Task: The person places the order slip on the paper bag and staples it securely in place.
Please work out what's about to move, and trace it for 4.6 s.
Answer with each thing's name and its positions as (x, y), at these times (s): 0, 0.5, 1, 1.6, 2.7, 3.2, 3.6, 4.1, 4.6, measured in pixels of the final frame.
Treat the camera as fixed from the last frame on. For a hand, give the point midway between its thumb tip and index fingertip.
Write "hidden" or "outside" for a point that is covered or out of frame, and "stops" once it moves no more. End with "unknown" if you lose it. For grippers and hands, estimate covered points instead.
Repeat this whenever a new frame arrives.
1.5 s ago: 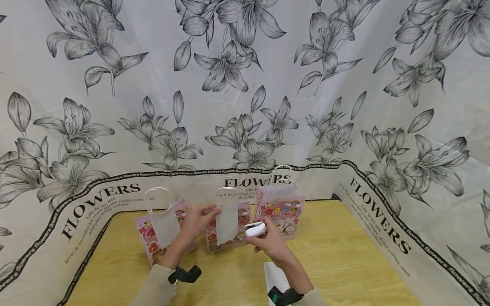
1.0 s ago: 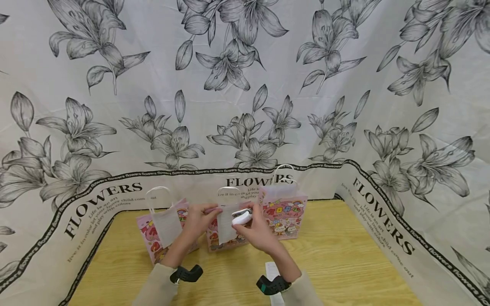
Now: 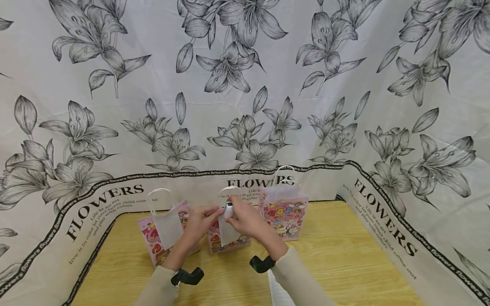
small white stapler: (229, 210) (229, 209) (229, 210) (228, 210) (226, 210) (228, 214) (235, 211) (248, 222) (262, 238)
right hand: (234, 210) (234, 210) (234, 209) (234, 212) (232, 212) (232, 210) (239, 209) (248, 225) (264, 238)

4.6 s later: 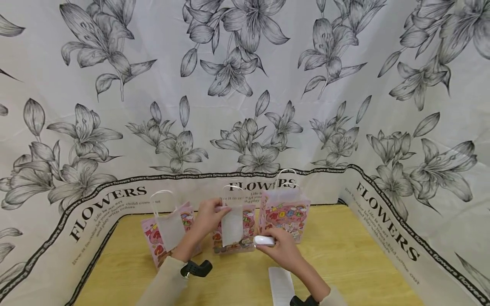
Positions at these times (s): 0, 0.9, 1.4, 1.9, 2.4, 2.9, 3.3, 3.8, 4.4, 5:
small white stapler: (264, 241) (317, 250) (322, 254) (322, 257) (321, 262) (322, 262) (322, 262) (320, 260) (324, 265) (324, 265)
left hand: (237, 209) (230, 199) (228, 213) (221, 246) (210, 267) (204, 279) (211, 278) (223, 272) (255, 267) (276, 262)
right hand: (265, 240) (318, 246) (325, 251) (325, 255) (324, 260) (324, 259) (325, 261) (320, 255) (301, 257) (305, 245)

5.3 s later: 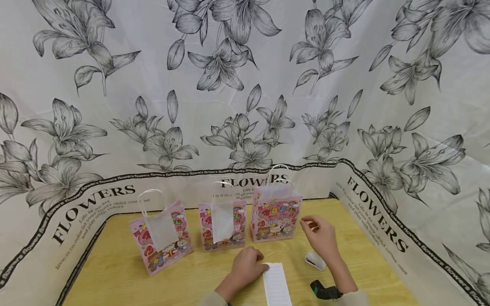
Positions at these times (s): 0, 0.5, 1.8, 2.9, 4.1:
white order slip: (276, 285) (275, 285) (270, 275) (274, 230) (275, 229)
pink cartoon paper bag: (276, 216) (276, 216) (277, 220) (280, 229) (279, 230)
left hand: (273, 260) (274, 263) (273, 252) (280, 218) (280, 213)
right hand: (308, 220) (312, 203) (309, 204) (314, 217) (298, 210)

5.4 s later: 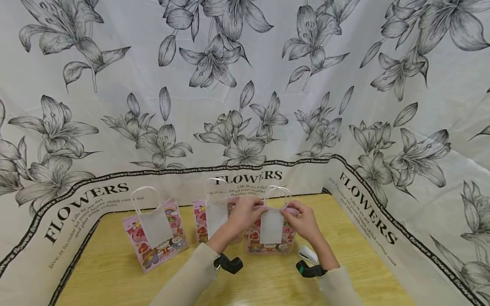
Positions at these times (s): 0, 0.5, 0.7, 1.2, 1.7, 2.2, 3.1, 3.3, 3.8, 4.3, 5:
small white stapler: (308, 254) (308, 254) (308, 254) (308, 254) (308, 254) (307, 252) (311, 247) (314, 241) (305, 235) (289, 229) (278, 212)
right hand: (290, 211) (289, 211) (290, 212) (290, 212) (307, 209) (310, 248) (318, 239) (315, 235) (303, 235) (291, 226) (281, 211)

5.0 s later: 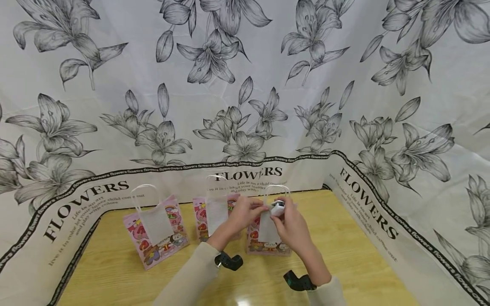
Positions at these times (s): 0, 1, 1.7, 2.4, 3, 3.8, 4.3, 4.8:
small white stapler: (278, 208) (274, 210) (275, 207) (272, 206) (272, 206) (273, 207) (276, 211) (281, 218)
right hand: (281, 207) (277, 212) (279, 211) (276, 208) (278, 208) (277, 210) (278, 208) (280, 219)

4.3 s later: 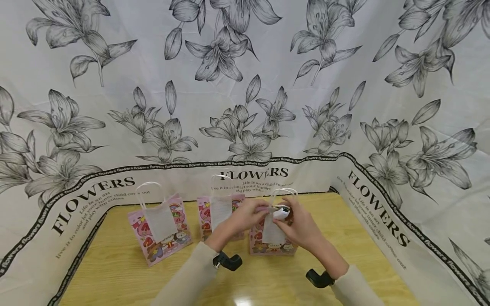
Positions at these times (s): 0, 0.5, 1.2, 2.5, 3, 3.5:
small white stapler: (281, 213) (286, 221) (282, 242) (308, 252) (306, 257) (303, 258)
left hand: (279, 209) (278, 205) (277, 197) (226, 251) (207, 267) (196, 272)
right hand: (283, 211) (285, 222) (284, 242) (311, 249) (309, 254) (305, 257)

